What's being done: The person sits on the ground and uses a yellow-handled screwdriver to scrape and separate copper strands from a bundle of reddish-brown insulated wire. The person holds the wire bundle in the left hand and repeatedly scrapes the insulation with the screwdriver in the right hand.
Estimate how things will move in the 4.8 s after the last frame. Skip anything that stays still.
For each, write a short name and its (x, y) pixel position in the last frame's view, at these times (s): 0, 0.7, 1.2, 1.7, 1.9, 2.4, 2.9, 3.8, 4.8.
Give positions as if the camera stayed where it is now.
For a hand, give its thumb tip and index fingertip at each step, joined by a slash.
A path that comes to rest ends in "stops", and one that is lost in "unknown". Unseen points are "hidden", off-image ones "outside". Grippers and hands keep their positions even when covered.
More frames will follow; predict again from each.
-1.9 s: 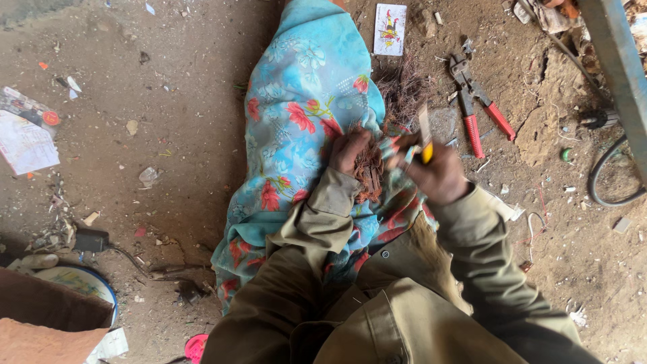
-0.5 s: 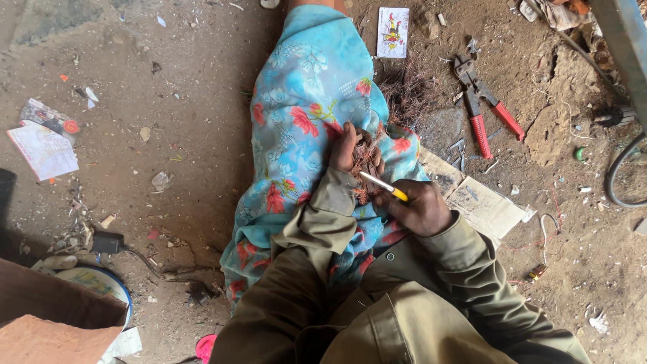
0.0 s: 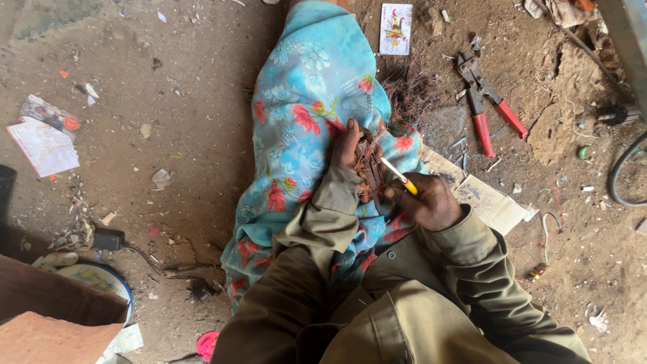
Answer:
yellow-handled screwdriver: (408, 184) (420, 157) (398, 129) (405, 164) (402, 162) (414, 150) (421, 152) (419, 149) (426, 157)
bundle of reddish-brown copper wire on a metal core: (369, 167) (376, 177) (379, 180) (373, 170) (380, 171) (382, 171) (386, 168) (381, 167) (388, 159)
left hand: (349, 119)/(371, 135) (371, 138)/(380, 148) (386, 152)/(389, 147) (348, 138)/(376, 133) (364, 147)/(376, 132) (372, 140)/(381, 136) (376, 140)/(384, 130) (373, 136)/(384, 135) (401, 188)/(394, 132)
right hand: (391, 195)/(392, 198) (403, 167)/(397, 166) (384, 144)/(385, 145) (382, 173)/(387, 168) (384, 168)/(392, 162) (400, 155)/(399, 149) (401, 155)/(403, 148) (396, 158)/(402, 139) (407, 163)/(413, 159)

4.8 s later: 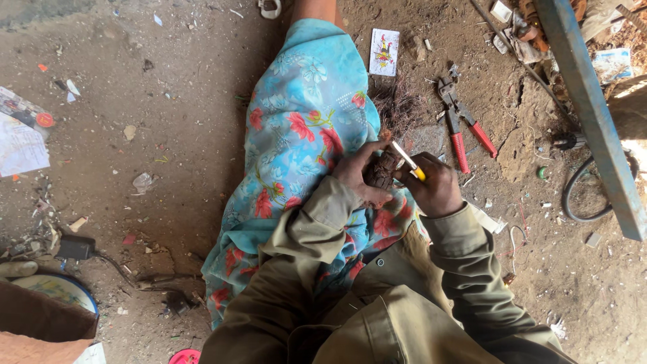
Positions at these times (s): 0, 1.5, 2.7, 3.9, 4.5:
yellow-handled screwdriver: (417, 171) (391, 180) (398, 179) (393, 163) (378, 154)
bundle of reddish-brown copper wire on a metal core: (379, 170) (358, 156) (362, 159) (355, 165) (357, 168)
left hand: (389, 199)/(387, 144) (350, 133)/(356, 122) (361, 156)/(365, 120) (355, 143)/(356, 136) (353, 132)/(359, 137)
right hand: (397, 176)/(404, 172) (397, 184)/(398, 186) (390, 181)/(394, 176) (376, 171)/(368, 165) (368, 162)/(359, 162)

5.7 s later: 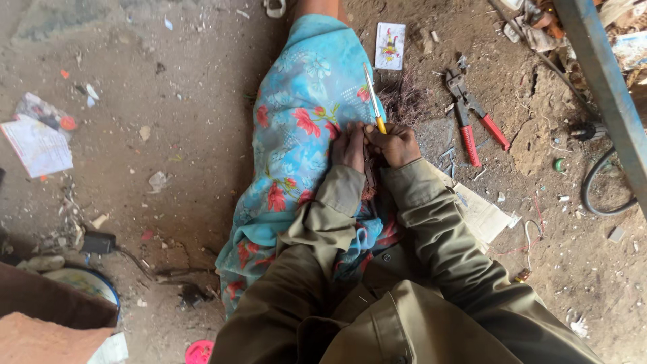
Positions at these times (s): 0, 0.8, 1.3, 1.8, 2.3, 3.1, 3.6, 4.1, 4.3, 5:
yellow-handled screwdriver: (379, 121) (405, 194) (414, 190) (406, 183) (408, 151) (444, 155) (406, 187) (394, 209) (396, 221) (396, 216)
left hand: (357, 125)/(364, 127) (351, 135)/(356, 126) (351, 131)/(365, 134) (359, 137)/(362, 129) (366, 142)/(362, 132) (369, 146)/(370, 136) (359, 134)/(366, 129) (345, 135)/(364, 128) (340, 135)/(362, 129) (350, 136)/(370, 140)
right hand: (367, 128)/(365, 135) (381, 199)/(384, 188) (395, 189)/(397, 192) (387, 183)/(394, 183) (398, 147)/(402, 147) (417, 148)/(416, 150) (376, 194)/(382, 177) (378, 206)/(375, 202) (368, 211)/(380, 201) (378, 204)/(379, 199)

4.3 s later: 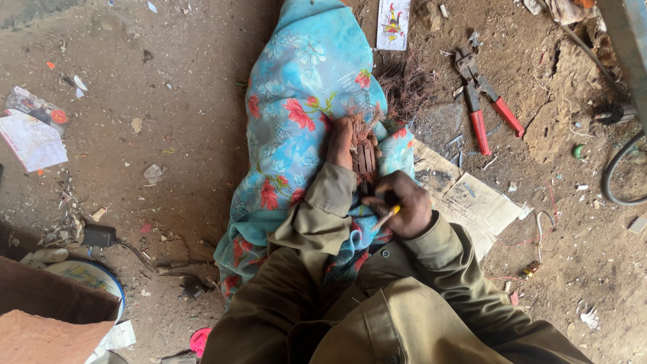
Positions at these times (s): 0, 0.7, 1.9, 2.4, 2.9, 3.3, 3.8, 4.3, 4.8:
yellow-handled screwdriver: (395, 209) (394, 203) (407, 173) (476, 121) (399, 180) (347, 201) (364, 187) (354, 170) (307, 166)
bundle of reddish-brown copper wire on a metal core: (364, 156) (369, 157) (370, 158) (372, 166) (373, 155) (321, 188) (307, 148) (286, 119) (299, 144)
left hand: (338, 122)/(363, 114) (347, 122)/(370, 125) (360, 134)/(355, 113) (356, 131)/(375, 132) (357, 133)/(368, 126) outside outside outside (400, 91)/(405, 99)
right hand: (367, 199)/(379, 189) (375, 192)/(377, 187) (377, 176)/(393, 150) (449, 107)/(447, 109) (377, 182)/(383, 163) (338, 205)/(341, 190) (352, 189)/(354, 183) (339, 178)/(345, 165) (307, 180)/(304, 163)

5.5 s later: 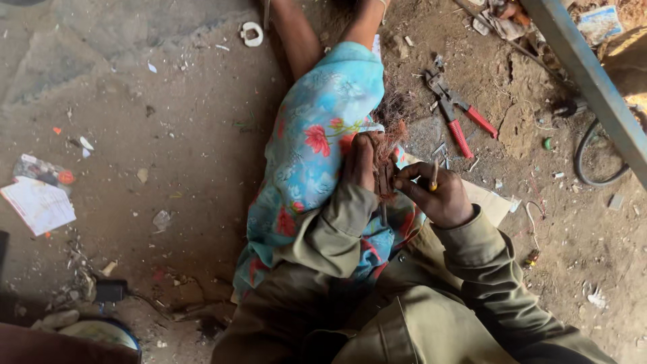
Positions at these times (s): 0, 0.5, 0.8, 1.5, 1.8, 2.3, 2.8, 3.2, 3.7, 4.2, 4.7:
yellow-handled screwdriver: (433, 185) (428, 173) (449, 161) (443, 147) (497, 122) (443, 159) (443, 148) (442, 133) (494, 122) (456, 165) (433, 183)
bundle of reddish-brown copper wire on a metal core: (383, 170) (387, 158) (397, 168) (404, 170) (398, 159) (401, 160) (404, 163) (411, 165) (403, 163) (395, 157) (397, 158)
left hand: (368, 160)/(369, 148) (370, 131)/(363, 124) (386, 144)/(391, 135) (399, 137)/(401, 144) (386, 150)/(389, 125) (391, 154)/(396, 126) (393, 124)/(400, 140) (404, 138)/(406, 144) (389, 133)/(394, 144) (371, 128)/(371, 115) (379, 151)/(376, 122)
right hand: (400, 184)/(401, 178) (398, 171)/(401, 166) (419, 148)/(427, 149) (418, 143)/(423, 143) (460, 125)/(464, 121) (416, 163)/(417, 158) (415, 144)/(410, 145) (418, 130)/(418, 141) (457, 125)/(458, 124) (417, 172)/(416, 158) (404, 184)/(406, 181)

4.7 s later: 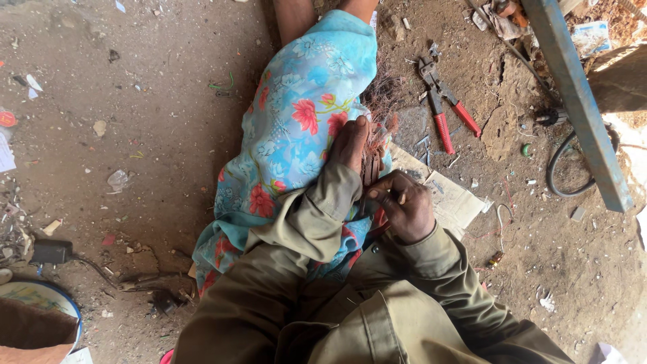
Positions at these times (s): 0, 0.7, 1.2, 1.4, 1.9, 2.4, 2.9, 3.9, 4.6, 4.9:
yellow-handled screwdriver: (401, 200) (444, 160) (411, 176) (417, 173) (418, 153) (421, 189) (398, 197) (415, 199) (433, 154) (421, 178)
bundle of reddish-brown copper wire on a metal core: (371, 165) (376, 171) (375, 169) (376, 172) (380, 171) (368, 167) (363, 162) (366, 168) (376, 179) (370, 172)
left hand: (355, 153)/(361, 124) (370, 139)/(367, 122) (367, 137)/(376, 140) (374, 147)/(376, 121) (365, 136)/(367, 127) (364, 135)/(368, 129) (352, 127)/(364, 129) (353, 130)/(368, 130) (371, 139)/(385, 138) (362, 137)/(367, 126)
right hand: (373, 194)/(376, 192) (420, 145)/(416, 143) (385, 166)/(386, 162) (392, 161)/(393, 160) (391, 141)/(394, 142) (380, 194)/(386, 169) (370, 194)/(381, 182) (381, 190)/(392, 172) (413, 133)/(418, 142) (390, 168)/(391, 165)

